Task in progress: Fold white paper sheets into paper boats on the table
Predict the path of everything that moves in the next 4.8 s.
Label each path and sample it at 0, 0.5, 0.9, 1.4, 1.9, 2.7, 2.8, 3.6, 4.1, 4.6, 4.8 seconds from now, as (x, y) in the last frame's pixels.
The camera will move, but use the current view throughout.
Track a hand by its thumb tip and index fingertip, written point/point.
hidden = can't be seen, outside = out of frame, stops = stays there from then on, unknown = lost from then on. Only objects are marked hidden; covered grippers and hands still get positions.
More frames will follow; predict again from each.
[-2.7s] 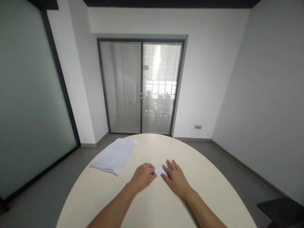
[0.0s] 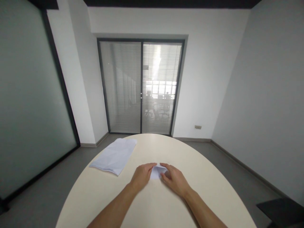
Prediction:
folded white paper boat: (158, 172) (157, 173) (157, 173) (157, 172) (159, 172) (160, 173) (160, 174) (159, 172) (158, 173) (155, 168) (154, 165)
left hand: (152, 169)/(158, 165) (150, 167)/(154, 166) (148, 170)/(153, 169) (155, 174)/(157, 171) (153, 171)/(156, 162) (156, 170)/(156, 174) (156, 170)/(156, 174) (156, 168)/(160, 169) (153, 164)/(157, 167) (147, 159)/(149, 160) (144, 157)/(146, 159)
right hand: (164, 174)/(160, 165) (165, 174)/(159, 165) (166, 176)/(156, 168) (160, 179)/(156, 176) (161, 181)/(160, 160) (161, 172)/(159, 172) (161, 171)/(160, 173) (163, 170)/(159, 168) (166, 167)/(163, 166) (167, 165)/(165, 165) (168, 164)/(166, 163)

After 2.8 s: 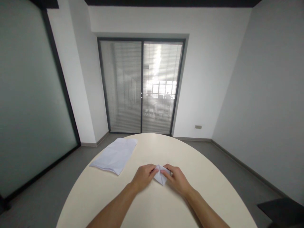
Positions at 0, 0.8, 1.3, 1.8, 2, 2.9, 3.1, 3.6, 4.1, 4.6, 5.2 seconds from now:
folded white paper boat: (161, 174) (160, 172) (159, 173) (156, 168) (155, 165) (155, 162) (156, 162) (162, 167) (163, 168) (160, 167) (160, 171)
left hand: (157, 170)/(157, 174) (157, 168)/(161, 169) (154, 164)/(157, 167) (148, 159)/(150, 160) (145, 157)/(147, 159) (141, 155)/(142, 156) (143, 156)/(143, 156) (150, 162)/(153, 162) (151, 163)/(154, 162) (151, 164)/(153, 159) (158, 171)/(161, 169)
right hand: (162, 172)/(161, 173) (164, 170)/(160, 168) (167, 167)/(164, 166) (168, 165)/(166, 165) (169, 164)/(167, 163) (172, 163)/(169, 160) (172, 166)/(169, 160) (163, 178)/(163, 158) (165, 173)/(163, 162) (166, 168)/(163, 167) (163, 171)/(159, 166)

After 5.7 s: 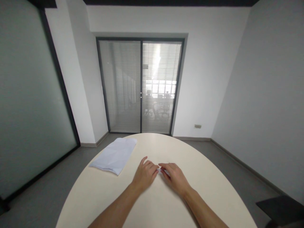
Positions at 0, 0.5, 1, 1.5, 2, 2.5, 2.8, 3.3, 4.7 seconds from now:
left hand: (157, 170)/(160, 171) (156, 170)/(158, 171) (154, 170)/(155, 170) (158, 179)/(159, 167) (157, 178)/(158, 167) (156, 174)/(159, 168) (155, 172)/(159, 170) (156, 172)/(157, 171) (156, 175)/(160, 172)
right hand: (163, 170)/(159, 166) (163, 170)/(159, 167) (160, 178)/(155, 175) (159, 180)/(159, 166) (163, 176)/(162, 165) (163, 175)/(158, 168) (163, 173)/(158, 168) (164, 175)/(159, 170) (166, 174)/(161, 168)

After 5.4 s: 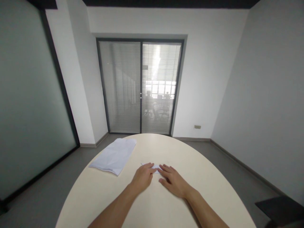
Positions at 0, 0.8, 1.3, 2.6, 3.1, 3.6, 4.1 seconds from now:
folded white paper boat: (157, 168) (161, 164) (174, 160) (193, 155) (188, 155) stops
left hand: (151, 173)/(158, 169) (150, 170)/(146, 160) (149, 170)/(146, 163) stops
right hand: (161, 179)/(157, 168) (168, 171)/(165, 164) (180, 168)/(179, 159) (198, 162)/(202, 157) (196, 162)/(196, 157) (198, 163)/(197, 161) (198, 164)/(195, 159)

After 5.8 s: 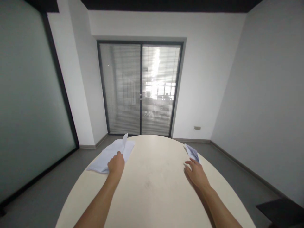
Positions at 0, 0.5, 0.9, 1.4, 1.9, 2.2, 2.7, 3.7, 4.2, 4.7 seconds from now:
creased white paper sheet: hidden (119, 143) (136, 135) (161, 166) (167, 181) (167, 181) (169, 183) (167, 182) (165, 181) (164, 180)
right hand: (187, 166)/(185, 163) (188, 165)/(186, 162) (185, 164)/(183, 161) (185, 160)/(182, 157) (167, 173)/(164, 162) (164, 178)/(162, 168) (162, 175)/(162, 166) (163, 178)/(161, 167) (165, 175)/(164, 164) (169, 172)/(172, 163)

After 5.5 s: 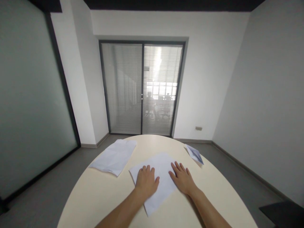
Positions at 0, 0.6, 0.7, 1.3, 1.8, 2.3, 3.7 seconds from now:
creased white paper sheet: (160, 177) (156, 172) (157, 172) (160, 174) (160, 176) (159, 177) (159, 180)
left hand: (158, 177)/(154, 169) (155, 172)/(151, 165) (155, 172)/(150, 167) (158, 180)/(151, 166) (158, 180)/(153, 167) (157, 179)/(153, 169) (152, 172)/(152, 176)
right hand: (170, 172)/(172, 164) (160, 180)/(162, 166) (162, 179)/(165, 166) (168, 175)/(168, 165) (167, 177)/(167, 167) (167, 177)/(165, 170) (167, 175)/(166, 175)

